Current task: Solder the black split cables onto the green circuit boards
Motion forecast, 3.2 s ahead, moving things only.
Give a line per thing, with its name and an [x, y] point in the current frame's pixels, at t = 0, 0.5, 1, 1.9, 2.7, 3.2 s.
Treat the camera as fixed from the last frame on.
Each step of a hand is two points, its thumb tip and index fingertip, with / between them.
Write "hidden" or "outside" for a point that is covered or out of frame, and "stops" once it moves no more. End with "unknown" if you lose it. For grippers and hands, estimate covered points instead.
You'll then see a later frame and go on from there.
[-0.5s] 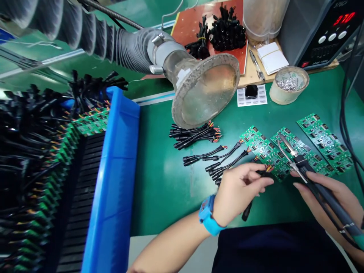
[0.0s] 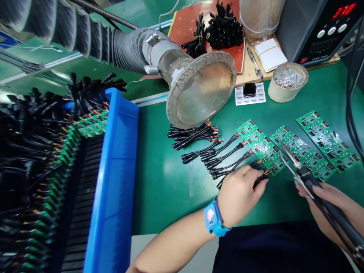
soldering iron: [323, 210] [324, 225] [320, 224] stops
black split cable: [253, 187] [256, 187] [256, 186] [257, 185] [261, 181] [262, 179]

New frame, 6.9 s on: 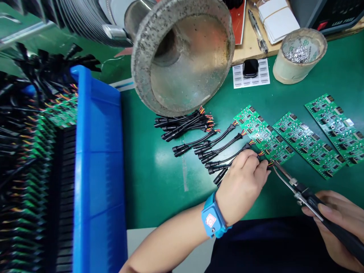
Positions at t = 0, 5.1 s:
left hand: [272, 173]/[268, 162] outside/[15, 83]

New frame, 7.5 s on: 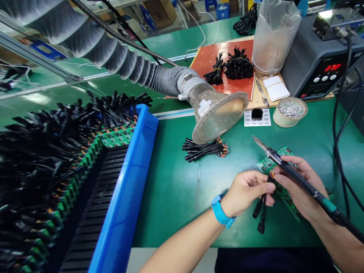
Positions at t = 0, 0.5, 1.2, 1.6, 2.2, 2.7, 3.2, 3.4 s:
soldering iron: [301, 181] [303, 188] [305, 186] [305, 211] [306, 220] [305, 217] stops
black split cable: [264, 201] [261, 192] [260, 190] [250, 178] [252, 178] stops
left hand: [277, 189]/[269, 187] [272, 178]/[264, 171] [273, 179]/[271, 178] [254, 178]/[256, 175] [256, 179]/[253, 167] [258, 179]/[259, 173] stops
right hand: [278, 177]/[283, 159] [275, 177]/[286, 166] [276, 174]/[285, 160] [297, 212]/[293, 201] [304, 227]/[296, 212] [304, 221]/[294, 206] [301, 217]/[289, 205] [301, 219]/[291, 205]

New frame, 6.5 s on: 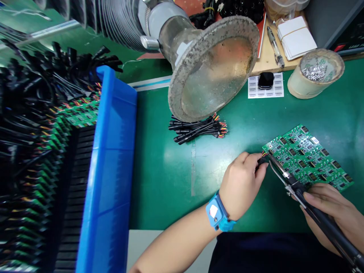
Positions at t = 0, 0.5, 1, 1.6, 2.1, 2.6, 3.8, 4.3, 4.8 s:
soldering iron: [313, 207] [318, 205] [310, 209] [307, 207] [306, 207] [311, 206] [309, 205] [304, 205] [305, 204]
right hand: [305, 205]/[296, 194] [315, 206]/[310, 195] [300, 213]/[298, 202] [298, 210]/[292, 197] [299, 208]/[290, 197] [298, 213]/[297, 199] [296, 210]/[291, 197] [296, 207]/[289, 193] [293, 208]/[288, 194]

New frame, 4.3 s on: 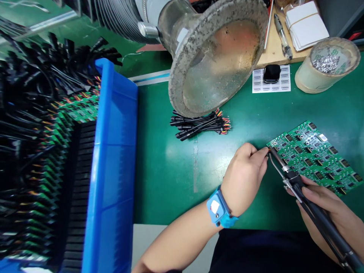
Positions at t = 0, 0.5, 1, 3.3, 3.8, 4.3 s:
soldering iron: [309, 203] [310, 203] [315, 204] hidden hidden [337, 187]
black split cable: [267, 155] [266, 155] [267, 154] [248, 173] stops
black split cable: hidden hidden hidden [193, 126] [219, 142] [271, 191]
left hand: [266, 158]/[269, 149] [267, 158]/[269, 150] [266, 158]/[268, 149] [190, 126]/[185, 110] [241, 142]/[239, 134] [302, 182]/[288, 178]
right hand: [301, 206]/[294, 191] [298, 207]/[293, 193] [304, 209]/[300, 196] unknown

